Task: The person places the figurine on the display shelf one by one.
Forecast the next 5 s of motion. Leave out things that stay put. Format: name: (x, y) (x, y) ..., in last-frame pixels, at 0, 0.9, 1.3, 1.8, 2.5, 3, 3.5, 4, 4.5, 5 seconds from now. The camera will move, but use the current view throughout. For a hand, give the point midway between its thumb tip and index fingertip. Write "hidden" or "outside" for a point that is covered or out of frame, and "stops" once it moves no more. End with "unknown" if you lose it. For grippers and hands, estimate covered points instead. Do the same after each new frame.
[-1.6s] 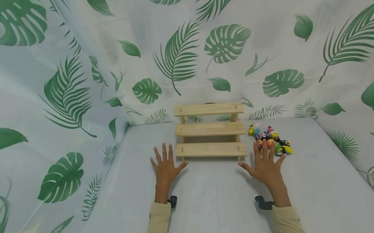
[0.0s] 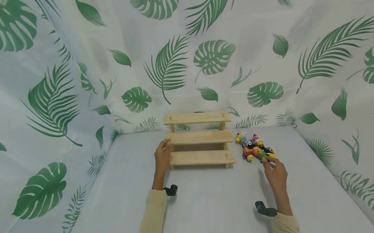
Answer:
right hand: (271, 158) (258, 156) (256, 154) (254, 154) (254, 153) (257, 151) (258, 153) (262, 151) (257, 151) (252, 151)

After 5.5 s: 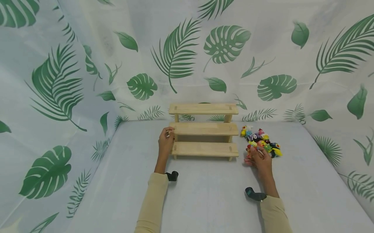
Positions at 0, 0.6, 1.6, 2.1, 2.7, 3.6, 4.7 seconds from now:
red figurine with yellow head: (252, 148) (248, 141) (224, 114) (211, 103) (205, 101) (189, 101) (185, 100)
right hand: (259, 146) (253, 141) (228, 116) (215, 105) (210, 104) (195, 103) (191, 102)

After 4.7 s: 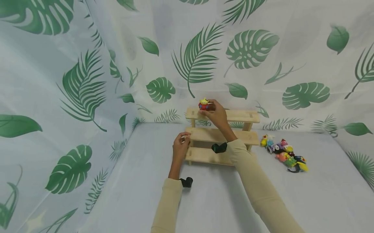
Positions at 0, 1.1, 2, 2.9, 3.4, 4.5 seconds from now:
right hand: (209, 107) (207, 107) (208, 109) (218, 120) (261, 147) (320, 167)

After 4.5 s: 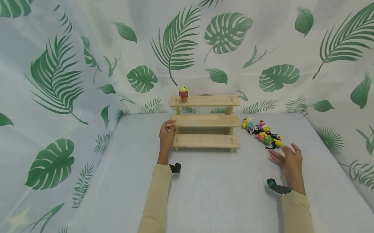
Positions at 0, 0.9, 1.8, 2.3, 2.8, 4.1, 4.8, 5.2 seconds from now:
yellow figurine with black hood: (276, 140) (276, 140) (276, 141) (277, 142) (279, 143) (258, 127) (239, 108) (228, 97)
right hand: (293, 144) (284, 140) (283, 142) (284, 144) (285, 145) (259, 128) (240, 111) (231, 101)

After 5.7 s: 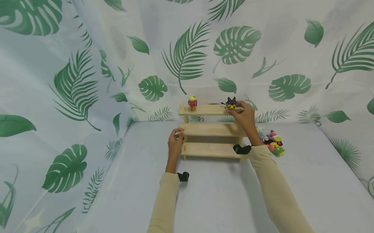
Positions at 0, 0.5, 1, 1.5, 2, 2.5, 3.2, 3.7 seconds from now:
right hand: (235, 107) (233, 104) (231, 105) (231, 105) (232, 104) (249, 114) (289, 145) (292, 149)

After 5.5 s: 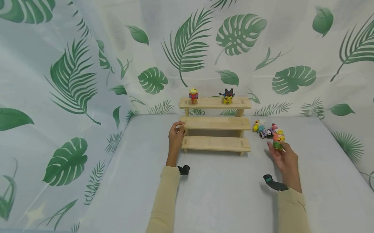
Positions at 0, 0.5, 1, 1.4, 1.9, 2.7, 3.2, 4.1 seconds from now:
pink and green figurine: (278, 141) (275, 133) (262, 125) (250, 121) (228, 117) (205, 118) (199, 118) (197, 117)
right hand: (287, 140) (282, 133) (266, 126) (254, 122) (234, 118) (212, 119) (205, 119) (203, 118)

